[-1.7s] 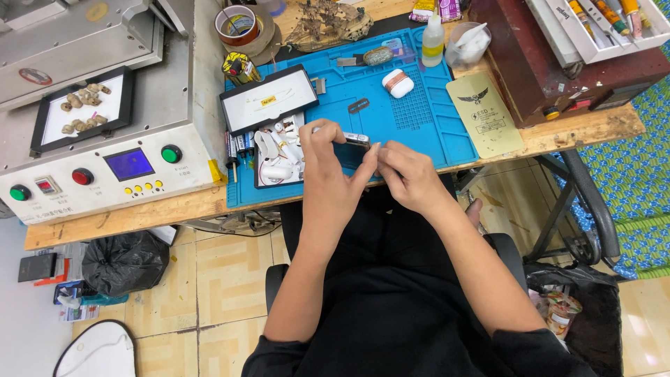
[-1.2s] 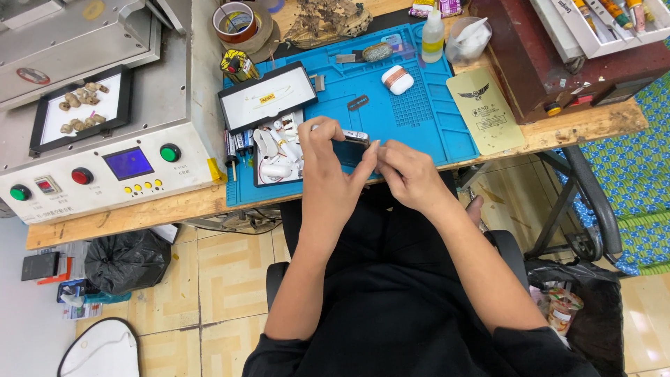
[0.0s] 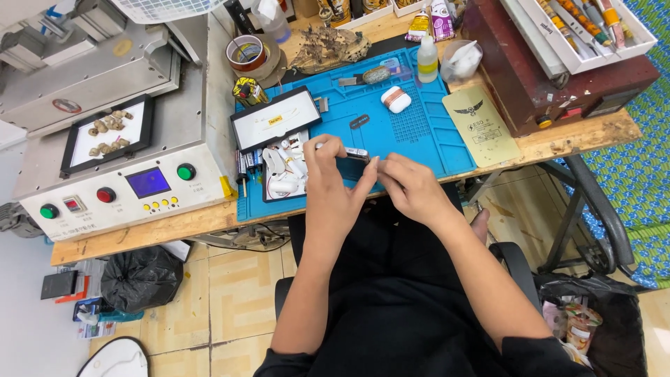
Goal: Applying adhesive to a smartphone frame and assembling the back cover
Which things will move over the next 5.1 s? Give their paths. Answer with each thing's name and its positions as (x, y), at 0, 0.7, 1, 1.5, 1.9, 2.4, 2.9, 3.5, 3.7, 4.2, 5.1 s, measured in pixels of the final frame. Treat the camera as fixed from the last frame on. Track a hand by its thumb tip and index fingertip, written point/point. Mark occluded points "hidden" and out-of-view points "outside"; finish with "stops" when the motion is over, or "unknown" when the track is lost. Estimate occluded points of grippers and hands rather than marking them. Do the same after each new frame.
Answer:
left hand: (375, 159)/(346, 157) (371, 161)/(342, 160) (370, 163)/(341, 162) (370, 161)/(341, 160) (371, 161)/(340, 160) (371, 157)/(342, 156) (372, 158)/(342, 156) (373, 157)/(344, 155) (372, 158)/(344, 154) (373, 156)/(345, 153) (374, 152)/(348, 142)

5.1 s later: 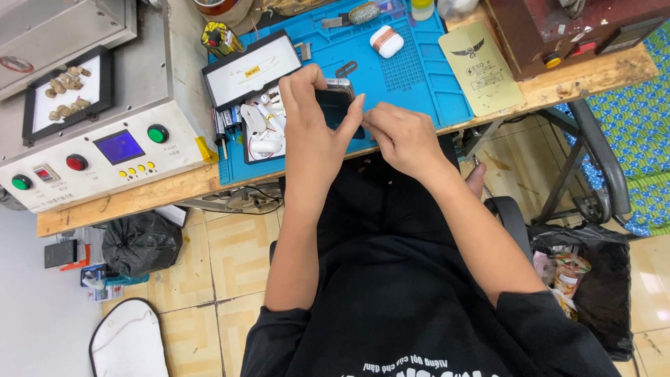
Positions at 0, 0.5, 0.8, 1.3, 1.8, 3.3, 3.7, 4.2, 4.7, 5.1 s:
black smartphone: (337, 107) (347, 98) (348, 96) (348, 114) (353, 107) (334, 117) (300, 120) (280, 106) (279, 108) (275, 110)
small squeeze bottle with yellow label: (422, 7) (422, 7) (422, 7) (422, 7) (422, 7) (422, 7) (422, 7) (422, 7) (422, 7) outside
thin translucent purple pry card: hidden hidden hidden hidden hidden hidden (342, 133) (310, 138) stops
left hand: (359, 99)/(329, 89) (369, 88)/(339, 71) (371, 87)/(341, 69) (353, 108)/(321, 97) (351, 108)/(318, 88) (352, 111)/(316, 106) (286, 102)/(247, 98) (273, 81)/(241, 65) (270, 82)/(238, 70) (274, 87)/(238, 71)
right hand: (369, 119)/(367, 128) (372, 112)/(368, 123) (376, 116)/(376, 123) (375, 121)/(379, 138) (384, 125)/(375, 133) (368, 134)/(364, 135) (577, 307)/(542, 297) (590, 298)/(546, 274) outside outside

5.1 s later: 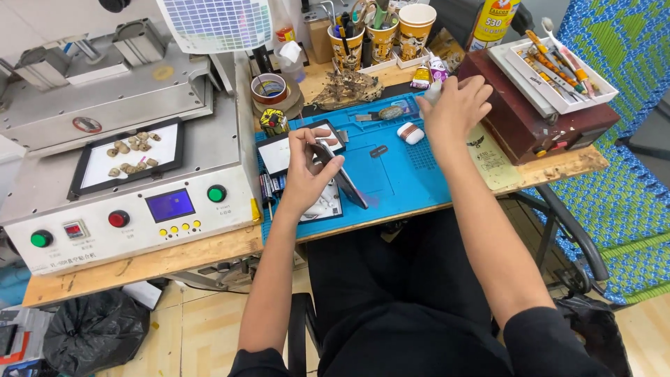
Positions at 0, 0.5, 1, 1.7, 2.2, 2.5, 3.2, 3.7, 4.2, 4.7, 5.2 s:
black smartphone: (341, 176) (338, 174) (338, 175) (337, 175) (336, 174) (339, 174) (353, 185) (356, 197) (355, 195) stops
small squeeze bottle with yellow label: (433, 93) (405, 228) (391, 219) (387, 215) (385, 214) (443, 160) (438, 153) stops
left hand: (344, 158)/(315, 144) (338, 154)/(311, 145) (341, 155)/(310, 146) (343, 157)/(310, 145) (340, 156)/(309, 146) (339, 156)/(308, 146) (366, 170)/(338, 163) (366, 188)/(342, 192) (369, 188)/(343, 191) (369, 180)/(344, 179) (369, 180)/(343, 179)
right hand: (424, 100)/(445, 91) (391, 232)/(403, 199) (372, 219)/(385, 196) (367, 218)/(387, 192) (366, 216)/(385, 191) (427, 162)/(451, 147) (376, 202)/(380, 200) (379, 209)/(376, 210) (385, 212)/(374, 211) (384, 209)/(382, 215) (382, 207)/(384, 217)

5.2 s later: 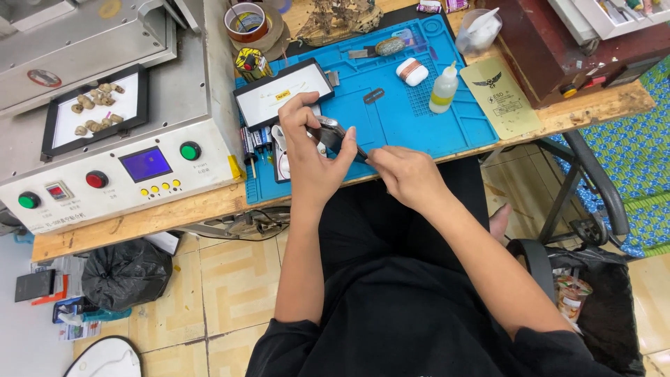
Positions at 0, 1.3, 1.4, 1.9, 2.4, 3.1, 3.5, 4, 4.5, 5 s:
black smartphone: (336, 140) (333, 138) (333, 138) (322, 129) (302, 134) (303, 136) (306, 134) (305, 134) (306, 135) (312, 132)
left hand: (350, 127)/(317, 126) (342, 121)/(308, 121) (342, 120)/(307, 121) (324, 108)/(288, 103) (299, 118)/(269, 114) (296, 120)/(269, 117) (298, 118)/(269, 114) (299, 118)/(269, 115) (298, 115)/(268, 116) (303, 109)/(267, 115)
right hand: (371, 158)/(373, 168) (371, 155)/(374, 168) (372, 156)/(373, 168) (363, 153)/(365, 158) (349, 156)/(352, 155) (349, 155)/(354, 158) (359, 152)/(358, 158) (353, 155)/(354, 158) (345, 155)/(351, 151) (429, 104)/(466, 81)

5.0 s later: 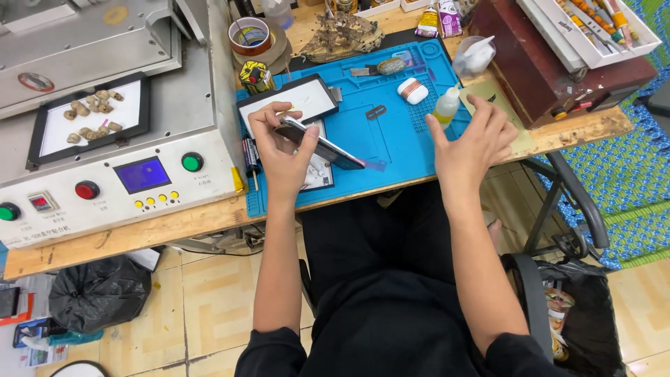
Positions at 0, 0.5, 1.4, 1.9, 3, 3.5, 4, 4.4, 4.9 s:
small squeeze bottle with yellow label: (446, 108) (448, 137) (391, 192) (390, 193) (458, 120) (447, 115) stops
right hand: (432, 121)/(470, 101) (427, 146)/(464, 128) (374, 199)/(391, 173) (373, 197)/(393, 174) (446, 127)/(476, 107) (383, 173)/(398, 157) (368, 161)/(370, 170) (368, 159)/(364, 167) (369, 161)/(359, 163)

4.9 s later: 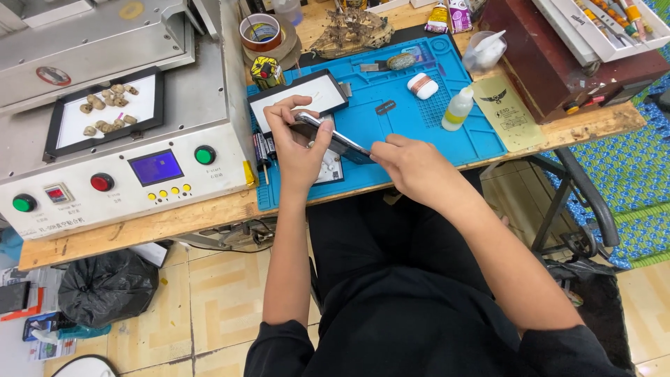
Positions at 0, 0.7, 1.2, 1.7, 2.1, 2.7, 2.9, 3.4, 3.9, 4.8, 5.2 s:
black smartphone: (336, 139) (336, 139) (337, 137) (339, 139) (338, 136) (339, 136) (339, 135) (339, 135) (340, 134) (413, 141) (426, 142)
thin translucent purple pry card: hidden hidden hidden hidden hidden hidden hidden hidden (394, 161) (474, 163) (478, 162)
left hand: (330, 118)/(295, 122) (331, 119)/(296, 122) (330, 118)/(296, 121) (332, 118)/(297, 121) (333, 117)/(297, 120) (328, 115)/(295, 119) (330, 115)/(296, 119) (327, 113)/(295, 118) (329, 113)/(296, 118) (389, 118)/(369, 128) (409, 118)/(399, 124)
right hand: (379, 155)/(369, 158) (381, 160)/(368, 163) (381, 160)/(383, 170) (381, 162)/(383, 172) (382, 160)/(382, 171) (379, 157)/(380, 165) (379, 159)/(379, 166) (378, 157)/(380, 165) (379, 155)/(385, 153) (455, 145)/(459, 146) (464, 144)/(459, 144)

